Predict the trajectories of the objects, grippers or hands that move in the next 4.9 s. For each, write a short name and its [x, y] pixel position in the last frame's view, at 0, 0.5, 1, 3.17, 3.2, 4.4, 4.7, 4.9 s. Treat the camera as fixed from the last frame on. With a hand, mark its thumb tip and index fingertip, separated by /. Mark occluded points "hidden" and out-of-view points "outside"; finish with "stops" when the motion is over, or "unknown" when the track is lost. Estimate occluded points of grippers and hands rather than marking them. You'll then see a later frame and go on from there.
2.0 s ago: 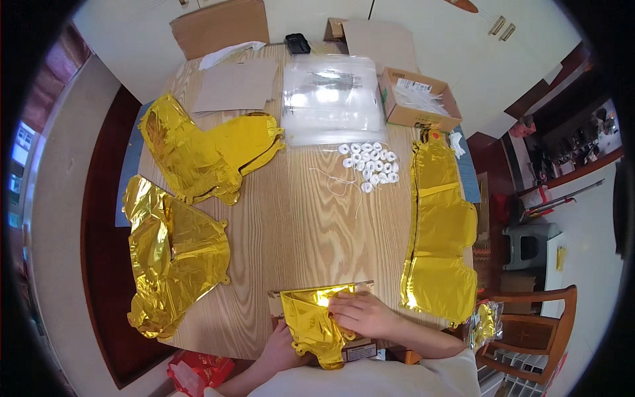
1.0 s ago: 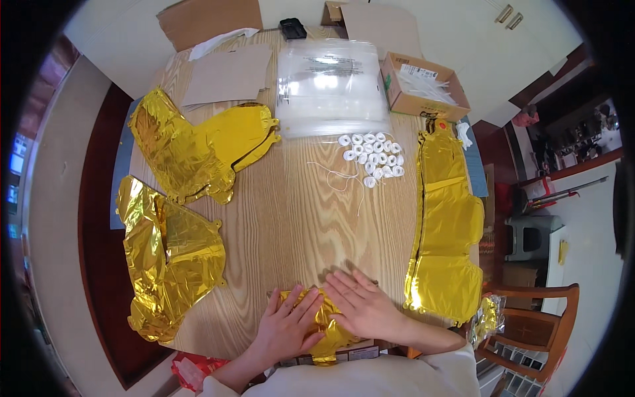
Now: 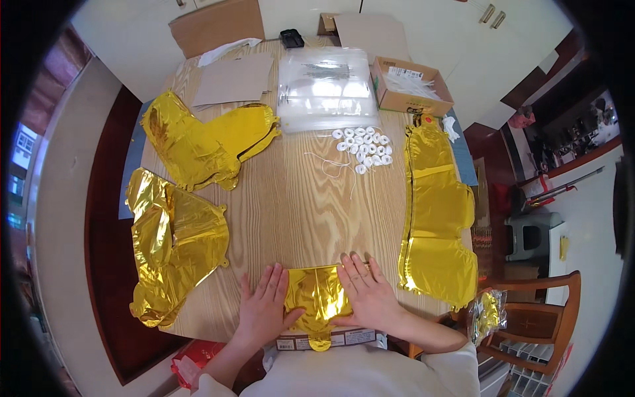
cardboard card printed FALL: [329, 328] [329, 328] [329, 328] [329, 328] [329, 328] [362, 380] [366, 347] [413, 353]
left hand: [301, 311]/[280, 272] [327, 291]/[337, 261] [323, 287]/[338, 263] [327, 308]/[345, 294] [327, 308]/[345, 292] unknown
right hand: [332, 320]/[343, 268] [333, 314]/[342, 261] [321, 322]/[327, 292] [347, 273]/[340, 254] [347, 272]/[341, 253] [398, 393]/[399, 394] [383, 358]/[369, 352] [430, 361]/[422, 357]

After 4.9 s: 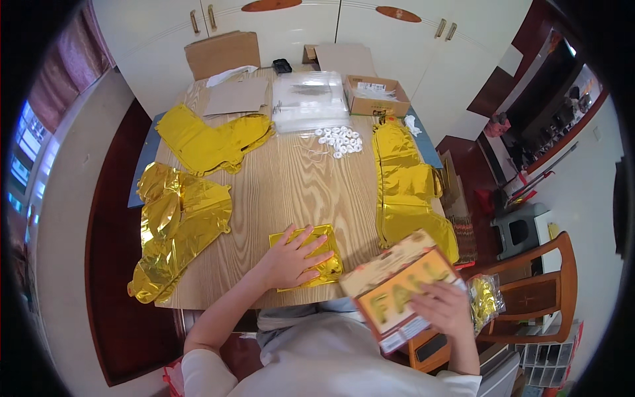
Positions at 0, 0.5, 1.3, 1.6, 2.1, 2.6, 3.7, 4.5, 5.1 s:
folded gold foil balloon: [309, 256] [307, 271] [267, 250] [242, 252] [256, 263] [286, 250] [290, 250] [285, 260] [264, 291]
cardboard card printed FALL: [403, 290] [417, 214] [316, 247] [292, 256] [293, 245] [293, 247] [296, 246] [289, 252] [272, 286]
left hand: [318, 273]/[331, 253] [320, 301]/[330, 274] [242, 247]/[251, 241] [219, 254]/[227, 245] [234, 263]/[243, 254] [266, 246]/[273, 243] [304, 277]/[290, 235] [270, 294]/[249, 250] [257, 312]/[263, 308]
right hand: [424, 309]/[415, 302] [440, 236]/[456, 216] [335, 265]/[335, 250] [303, 248]/[294, 236] [312, 264]/[323, 242] [317, 254]/[316, 225] [304, 271]/[303, 223] [316, 291]/[295, 234] [305, 313]/[266, 264]

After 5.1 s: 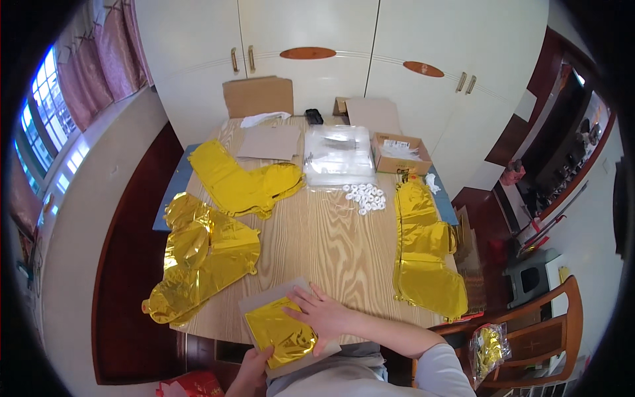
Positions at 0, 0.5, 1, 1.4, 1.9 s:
folded gold foil balloon: [281, 331] [266, 315] [264, 311] [264, 316] [285, 341]
cardboard card printed FALL: [289, 327] [270, 307] [269, 302] [269, 310] [290, 337]
clear plastic bag: hidden [345, 155] [340, 159] [321, 229] [314, 261]
left hand: [271, 348]/[277, 345] [264, 341]/[268, 341] [261, 337]/[265, 332] [255, 340]/[257, 333] [277, 360]/[281, 357]
right hand: [318, 354]/[287, 307] [336, 159]/[342, 143] [340, 156]/[344, 156] [313, 231]/[320, 231] [319, 284]/[315, 271]

